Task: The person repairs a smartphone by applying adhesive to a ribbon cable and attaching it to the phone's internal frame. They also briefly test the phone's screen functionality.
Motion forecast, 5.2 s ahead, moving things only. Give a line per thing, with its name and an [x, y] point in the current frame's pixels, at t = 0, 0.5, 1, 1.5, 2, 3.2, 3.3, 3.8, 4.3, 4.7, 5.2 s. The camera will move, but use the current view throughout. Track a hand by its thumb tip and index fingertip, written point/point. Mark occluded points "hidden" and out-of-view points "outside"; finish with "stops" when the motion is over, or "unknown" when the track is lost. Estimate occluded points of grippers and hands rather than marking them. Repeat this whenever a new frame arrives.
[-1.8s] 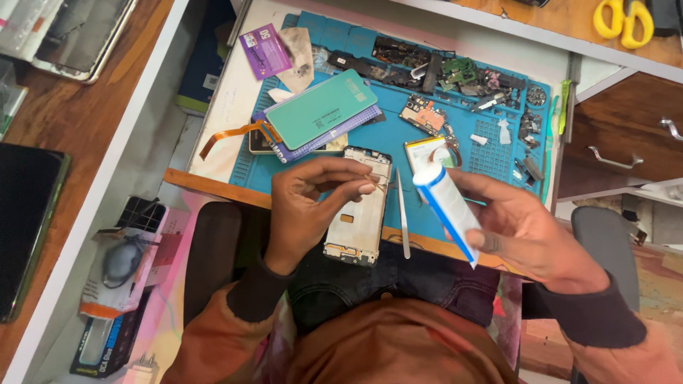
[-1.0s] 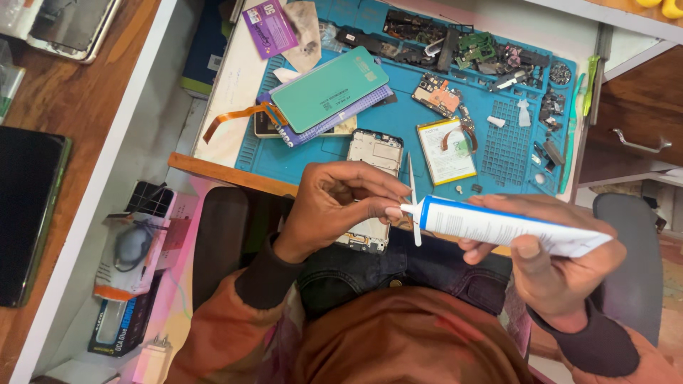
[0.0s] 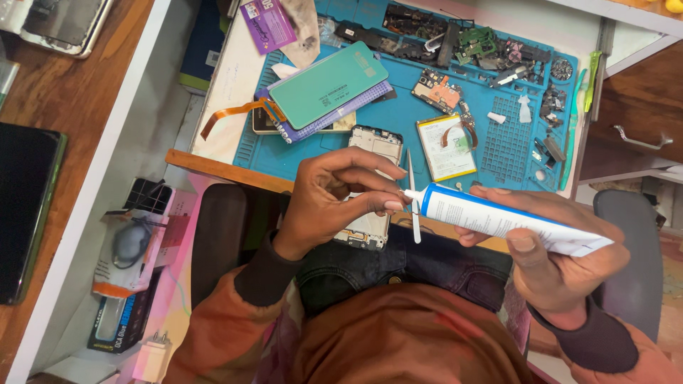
white and blue glue tube: [509, 221] [507, 221] [506, 221] [506, 221] [502, 226] [499, 229] [500, 229] [498, 230] stops
right hand: [514, 229]/[494, 191] [512, 226]/[493, 192] [514, 226]/[493, 193] [512, 226]/[492, 193] [506, 231]/[490, 196] [500, 233]/[484, 198] [499, 234]/[486, 199] [499, 234]/[485, 200] [499, 237]/[485, 202] stops

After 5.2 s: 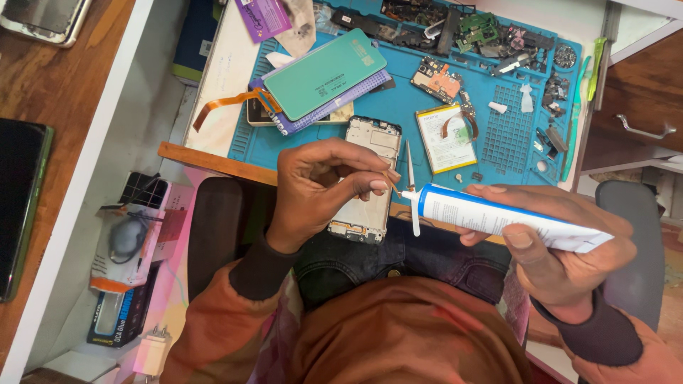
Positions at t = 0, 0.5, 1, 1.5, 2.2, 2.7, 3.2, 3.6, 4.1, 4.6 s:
left hand: [381, 176]/[380, 165] [378, 173]/[375, 163] [376, 170]/[376, 152] stops

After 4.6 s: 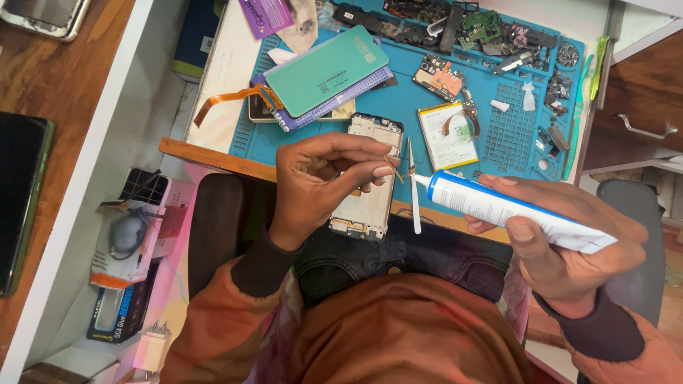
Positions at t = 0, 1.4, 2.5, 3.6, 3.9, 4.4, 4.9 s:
white and blue glue tube: [516, 212] [519, 210] [510, 215] [461, 160] [404, 198] [394, 197] [404, 215]
thin orange ribbon cable: [398, 174] [400, 174] [403, 175] [424, 213] [423, 221] [411, 216] [423, 251]
left hand: [380, 165]/[382, 145] [382, 167]/[384, 146] [385, 167]/[387, 147] [406, 202]/[408, 182] [405, 208]/[407, 190] [395, 207]/[396, 190] [408, 236]/[417, 218]
right hand: [509, 216]/[500, 180] [514, 213]/[505, 178] [502, 212]/[497, 180] [513, 164]/[471, 157] [433, 229]/[407, 196] [505, 122]/[509, 97] [501, 120]/[501, 110]

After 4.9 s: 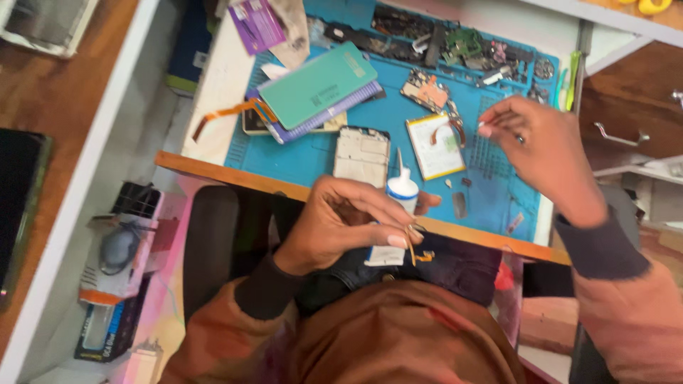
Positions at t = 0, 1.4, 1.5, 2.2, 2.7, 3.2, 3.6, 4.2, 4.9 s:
white and blue glue tube: [394, 219] [402, 241] [402, 241] [402, 242] [401, 241] [391, 217] [439, 174] [506, 152] [506, 152]
small white glue cap: [482, 126] [439, 174] [439, 175] [438, 179] [428, 198] [391, 160] [441, 107] [502, 105] [502, 105]
thin orange ribbon cable: [412, 252] [421, 269] [421, 270] [421, 271] [421, 269] [393, 234] [360, 179] [394, 184] [412, 270]
left hand: [398, 239]/[406, 221] [408, 258]/[419, 240] [409, 258]/[421, 240] [408, 260]/[420, 241] [408, 259]/[418, 240] [381, 225]/[381, 206] [346, 181]/[339, 162] [373, 186]/[368, 171] [392, 253]/[396, 233]
right hand: [482, 130]/[482, 120] [458, 173]/[447, 157] [458, 175]/[446, 158] [455, 177]/[444, 161] [437, 198]/[433, 181] [422, 234]/[402, 230] [458, 211]/[453, 211] [481, 188]/[481, 169] [429, 265]/[417, 272]

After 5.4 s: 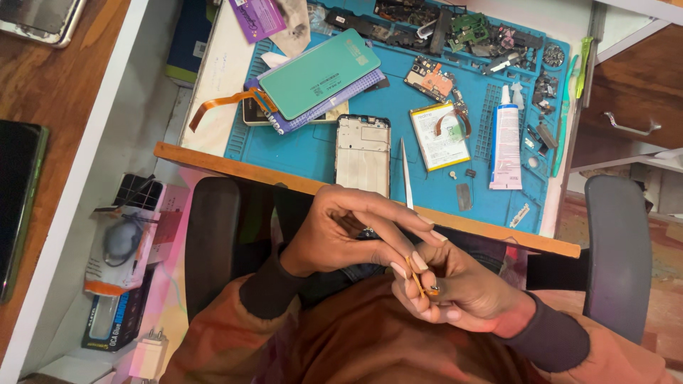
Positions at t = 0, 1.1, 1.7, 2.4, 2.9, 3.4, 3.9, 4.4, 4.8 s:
thin orange ribbon cable: [417, 281] [427, 197] [483, 191] [550, 269] [511, 285] [488, 282] [483, 282] [489, 295] [486, 296]
smartphone internal frame: [362, 176] [366, 175] [426, 210] [445, 287] [485, 278] [475, 287] [468, 288] [473, 298] [468, 298]
left hand: [402, 261]/[420, 223] [362, 175]/[338, 126] [414, 219]/[404, 190] [482, 283]/[488, 191] [516, 353]/[538, 200] [507, 349]/[541, 202] [490, 347]/[527, 206] [492, 361]/[545, 222] [485, 359]/[542, 235]
right hand: [429, 286]/[417, 293] [437, 209]/[428, 199] [498, 205]/[487, 193] [572, 275]/[554, 242] outside/[537, 254] [554, 350]/[510, 258] [542, 334]/[497, 265] [534, 333]/[501, 293] [527, 347]/[496, 296]

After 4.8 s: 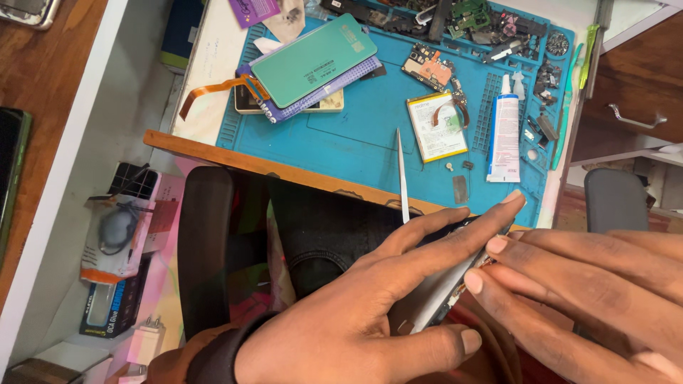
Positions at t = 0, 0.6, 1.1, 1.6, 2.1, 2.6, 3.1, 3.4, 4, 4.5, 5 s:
thin orange ribbon cable: [461, 286] [461, 287] [461, 282] [469, 274] [476, 273] [472, 276] [474, 267] [474, 268] [461, 262] [459, 262] [472, 263]
smartphone internal frame: [438, 288] [440, 287] [443, 281] [444, 270] [454, 255] [448, 255] [447, 248] [448, 248] [435, 246] [433, 247] [442, 246]
left hand: [447, 349]/[514, 224] [456, 344]/[508, 220] [454, 340]/[492, 214] [447, 336]/[487, 203] [461, 323]/[485, 191] [453, 325]/[478, 193] [453, 318]/[479, 195] [455, 315]/[475, 200] [451, 311]/[463, 189] [450, 315]/[459, 191] [453, 306]/[466, 198]
right hand: [500, 338]/[469, 286] [505, 331]/[469, 289] [508, 313]/[477, 280] [504, 282]/[514, 254] [491, 298]/[477, 277] [477, 299]/[467, 276] [478, 290]/[462, 265] [480, 292]/[464, 265] [468, 281]/[460, 262] [461, 291]/[453, 269] [472, 284]/[458, 257]

